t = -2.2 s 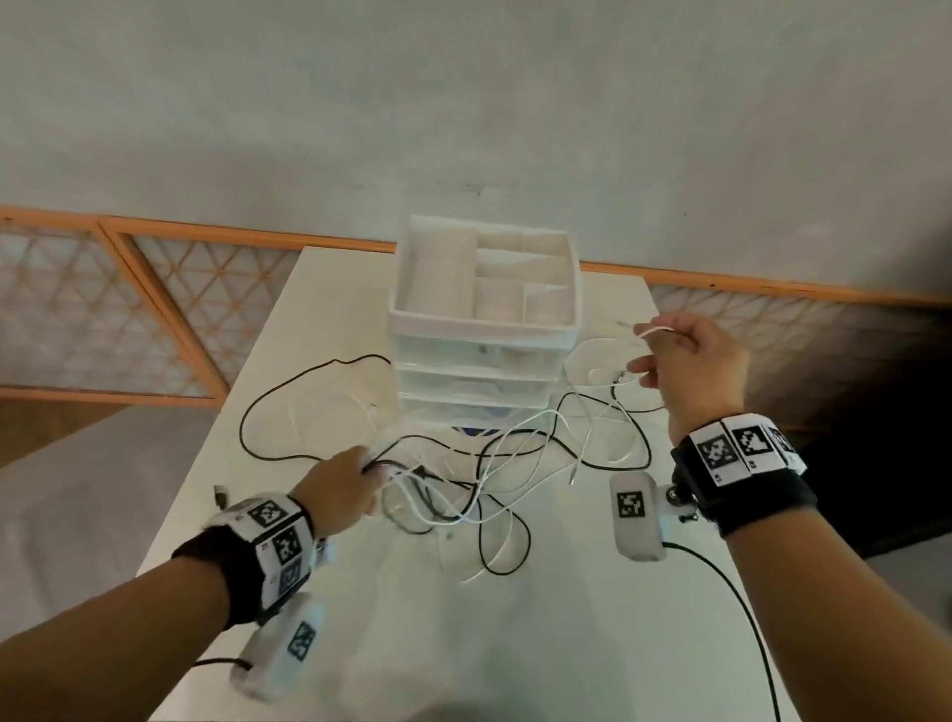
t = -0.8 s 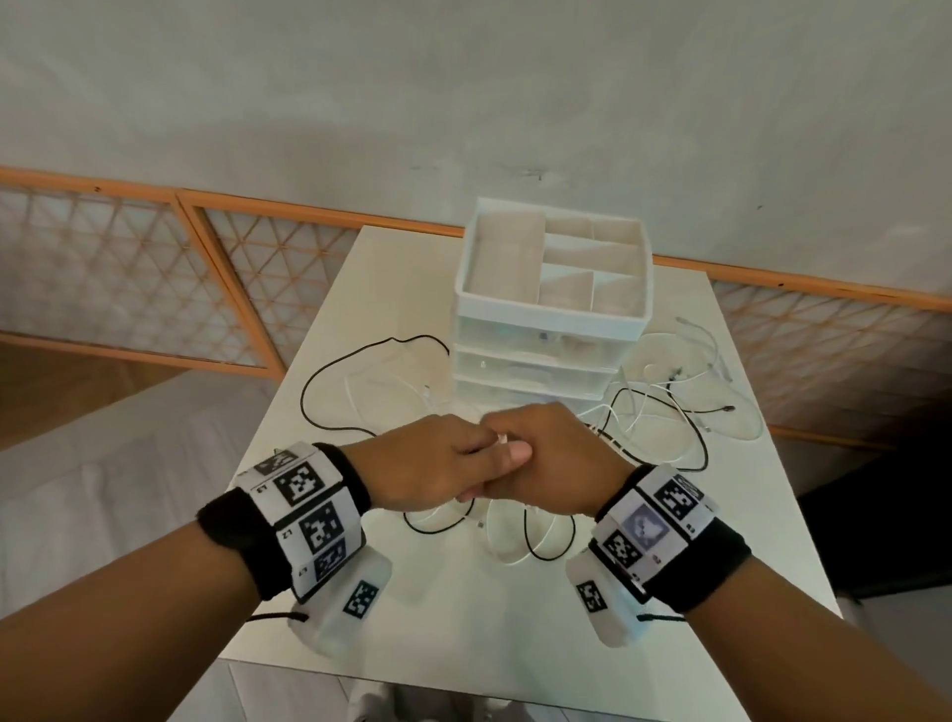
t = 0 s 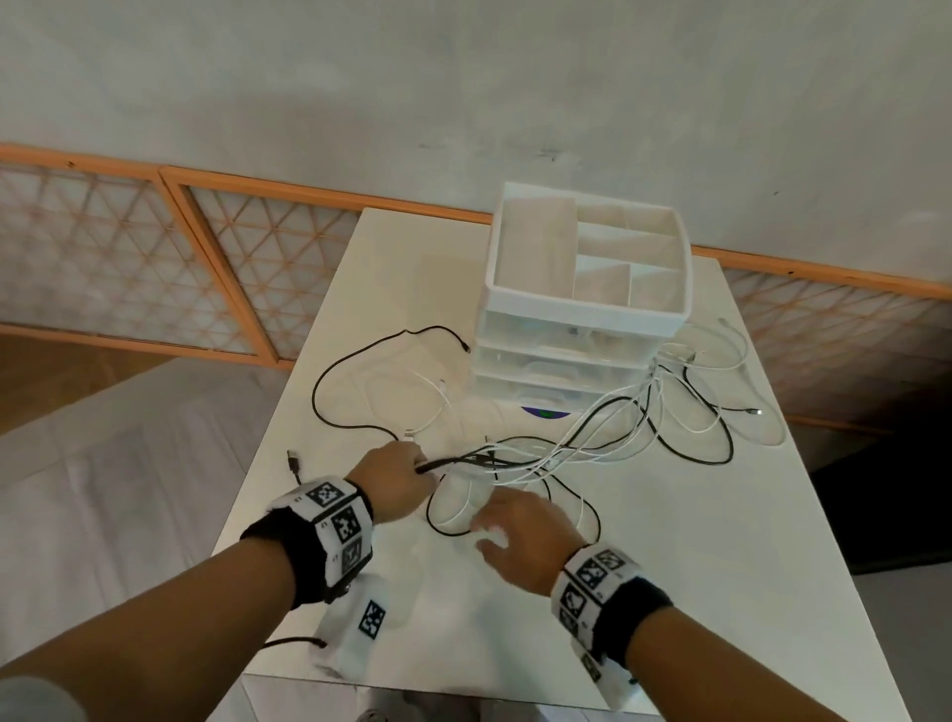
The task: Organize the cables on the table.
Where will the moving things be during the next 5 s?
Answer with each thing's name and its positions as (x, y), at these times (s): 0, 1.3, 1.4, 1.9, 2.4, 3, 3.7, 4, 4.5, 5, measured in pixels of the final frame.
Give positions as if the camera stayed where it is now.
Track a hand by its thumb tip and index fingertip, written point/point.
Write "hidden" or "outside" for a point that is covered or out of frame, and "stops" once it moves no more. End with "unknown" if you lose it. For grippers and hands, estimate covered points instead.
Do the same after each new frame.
bundle of black and white cables: (543, 451) (517, 401) (523, 399) (579, 422) (581, 422) (562, 453) (561, 447) (550, 398) (595, 392) (577, 411)
left hand: (436, 474)/(422, 489) (510, 397)/(512, 416) (515, 391)/(508, 411) (490, 384)/(451, 411) (485, 370)/(459, 409) (484, 467)/(449, 487) (466, 428)/(450, 459) (490, 373)/(491, 397) (575, 363)/(552, 402) (494, 329)/(474, 358)
right hand: (477, 541)/(470, 527) (541, 399)/(536, 374) (560, 408)/(551, 396) (742, 356)/(723, 374) (712, 454)/(685, 404) (630, 448)/(624, 435) (548, 568)/(546, 562) (587, 453)/(586, 454) (630, 347)/(633, 350) (740, 310)/(718, 353)

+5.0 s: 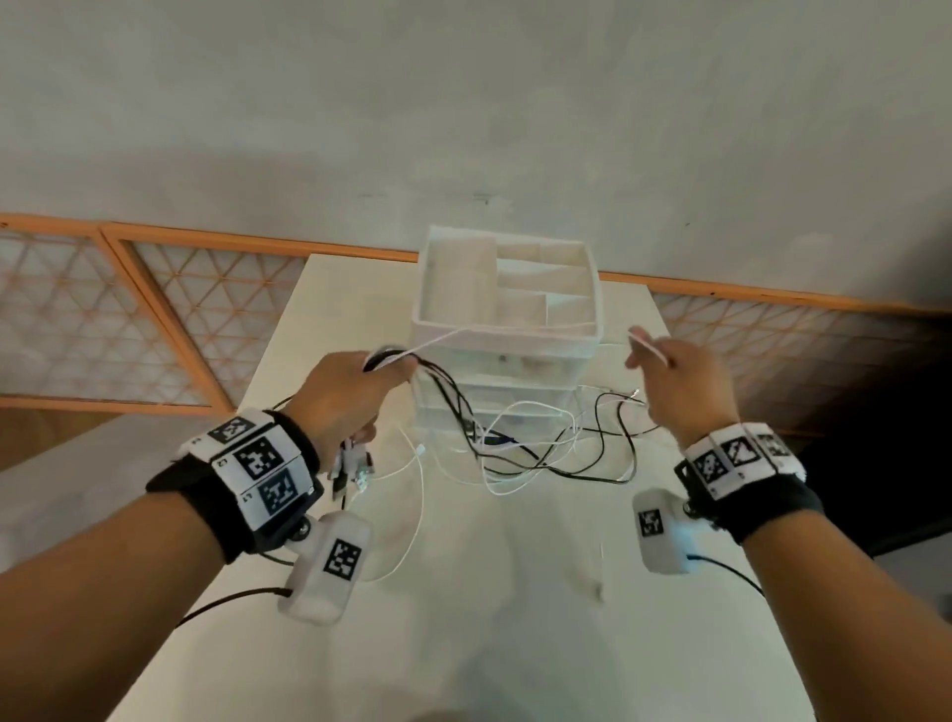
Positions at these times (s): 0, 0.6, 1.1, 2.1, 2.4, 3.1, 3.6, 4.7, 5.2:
bundle of black and white cables: (498, 432) (490, 434) (460, 429) (453, 474) (458, 479) (413, 446) (425, 415) (521, 406) (519, 424)
left hand: (413, 360)/(394, 389) (386, 383)/(385, 410) (470, 432)/(436, 455) (293, 486)/(287, 496) (288, 539)/(279, 531) (391, 449)/(386, 462) (435, 419)/(424, 425) (394, 355)/(384, 403) (435, 381)/(416, 424)
right hand: (635, 329)/(625, 368) (624, 388)/(627, 353) (416, 452)/(420, 404) (339, 581)/(355, 546) (373, 586)/(380, 578) (431, 504)/(420, 503) (424, 451)/(424, 435) (646, 374)/(656, 403) (605, 444)/(608, 383)

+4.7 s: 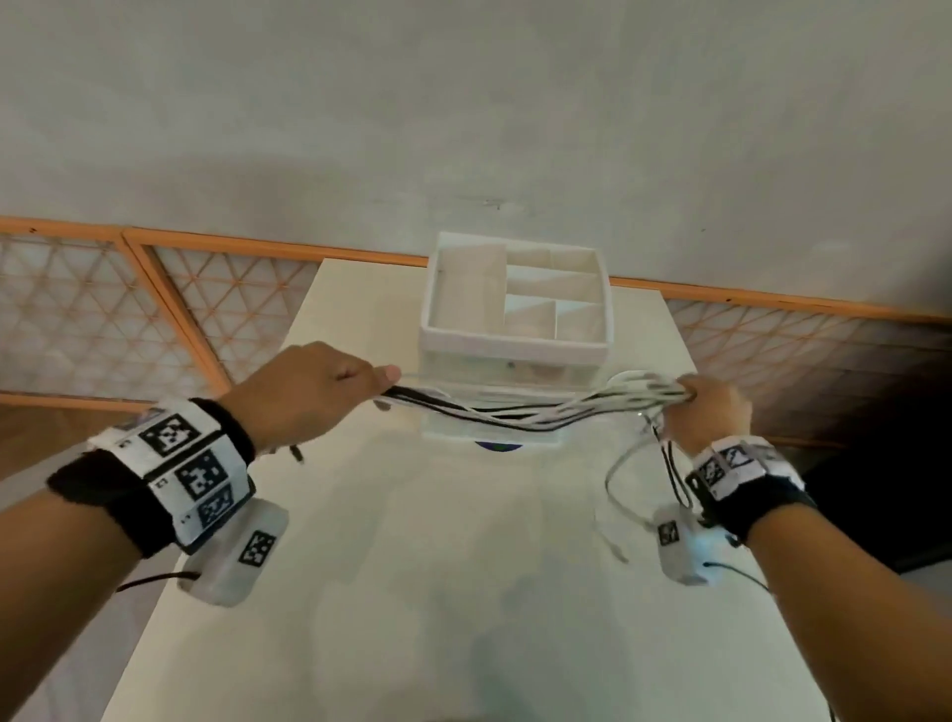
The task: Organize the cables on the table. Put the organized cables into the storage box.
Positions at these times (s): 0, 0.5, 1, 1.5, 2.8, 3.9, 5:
bundle of black and white cables: (528, 414) (526, 433) (530, 442) (474, 482) (465, 459) (499, 454) (517, 411)
left hand: (400, 362)/(390, 411) (441, 388)/(422, 432) (454, 460)/(434, 479) (460, 496)/(465, 491) (484, 405)/(462, 438) (459, 408)/(424, 471) (472, 410)/(433, 461)
right hand: (657, 383)/(668, 413) (614, 454)/(618, 391) (601, 431)/(598, 410) (467, 489)/(461, 445) (434, 467)/(431, 415) (524, 475)/(536, 469) (566, 392)/(581, 377)

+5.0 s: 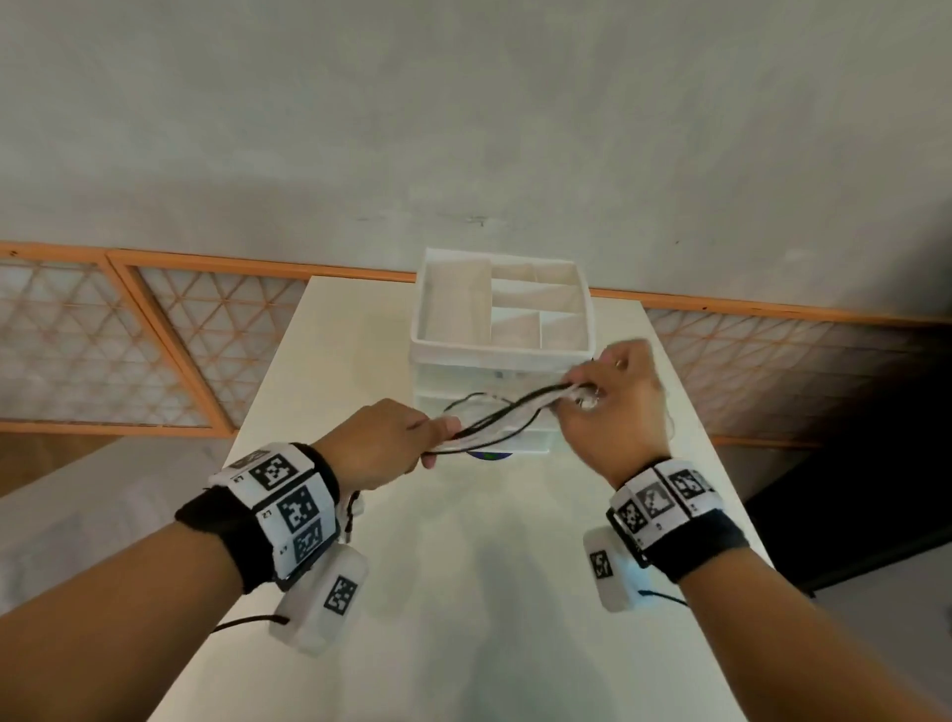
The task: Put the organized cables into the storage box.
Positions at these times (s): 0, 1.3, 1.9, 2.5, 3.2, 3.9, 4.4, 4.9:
bundle of black and white cables: (506, 417) (502, 424) (515, 378) (491, 412) (477, 431) (504, 395) (496, 408) (521, 392)
left hand: (463, 417)/(427, 467) (402, 361)/(389, 389) (387, 354)/(389, 397) (476, 352)/(463, 398) (436, 358)/(417, 403) (415, 398)/(427, 453) (523, 334)/(537, 409) (506, 319)/(478, 370)
right hand: (552, 398)/(565, 383) (573, 412)/(606, 389) (640, 382)/(710, 307) (464, 441)/(483, 391) (488, 475)/(514, 353) (576, 344)/(580, 386) (541, 359)/(548, 369) (521, 413)/(542, 422)

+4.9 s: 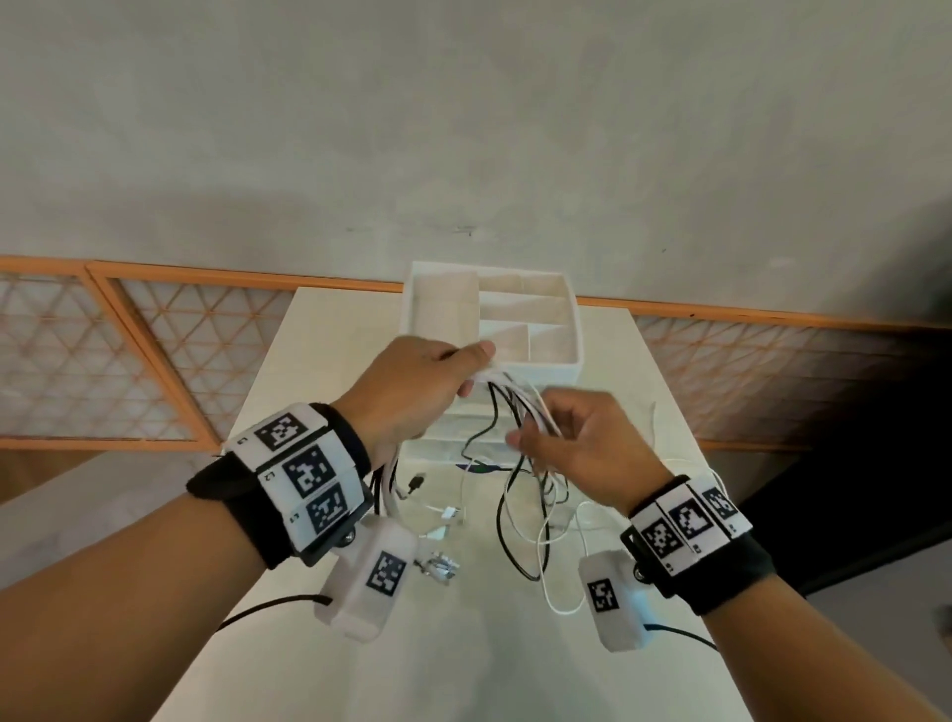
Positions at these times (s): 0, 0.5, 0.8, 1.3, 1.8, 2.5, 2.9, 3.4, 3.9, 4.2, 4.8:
bundle of black and white cables: (509, 409) (485, 403) (466, 410) (462, 398) (471, 418) (464, 415) (455, 449) (455, 444) (442, 428) (466, 450) (453, 426)
left hand: (492, 336)/(464, 389) (411, 331)/(397, 384) (417, 317)/(395, 365) (395, 309)/(400, 351) (412, 377)/(375, 400) (454, 324)/(449, 386) (470, 392)/(454, 413) (462, 380)/(435, 421) (416, 368)/(401, 399) (403, 413)/(398, 437) (410, 382)/(393, 395)
right hand: (509, 431)/(531, 439) (607, 390)/(605, 376) (608, 422)/(618, 452) (659, 432)/(644, 424) (701, 338)/(702, 329) (510, 381)/(507, 359) (469, 431)/(469, 433) (465, 422)/(463, 415) (575, 451)/(579, 464) (639, 350)/(636, 365) (680, 417)/(672, 396)

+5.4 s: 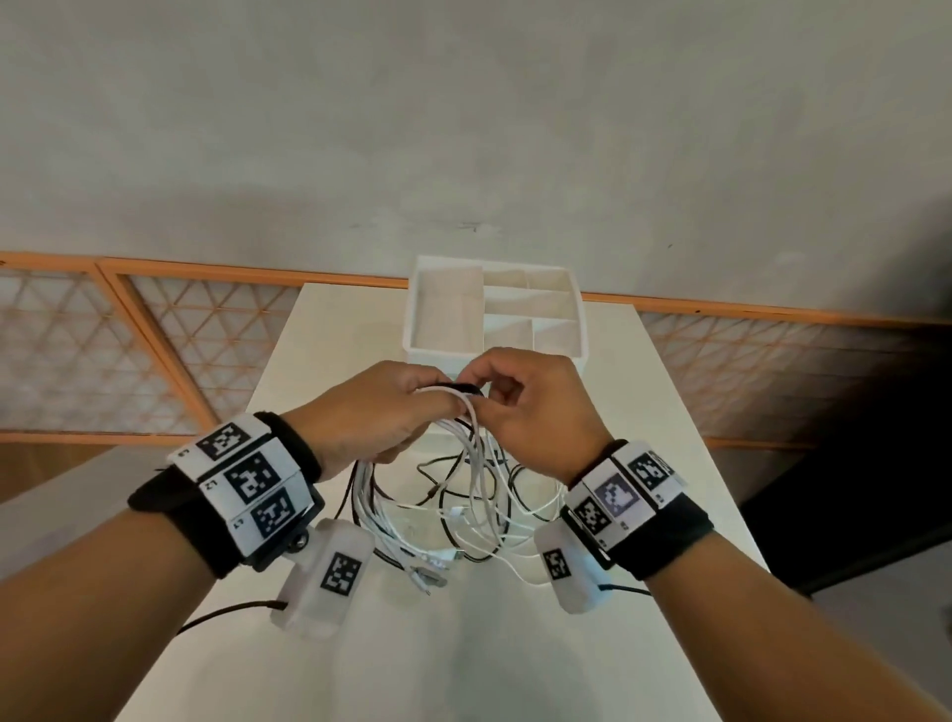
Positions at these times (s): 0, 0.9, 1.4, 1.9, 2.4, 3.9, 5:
bundle of black and white cables: (458, 447) (456, 406) (475, 435) (461, 420) (434, 420) (467, 419) (471, 420)
left hand: (469, 400)/(474, 411) (416, 347)/(454, 336) (437, 380)/(437, 407) (438, 339)/(395, 356) (388, 334)/(356, 355) (465, 345)/(450, 381) (433, 412)/(438, 482)
right hand: (455, 394)/(457, 385) (623, 423)/(622, 427) (648, 375)/(634, 366) (668, 405)/(652, 419) (676, 386)/(671, 395) (475, 421)/(496, 324) (556, 345)/(588, 398)

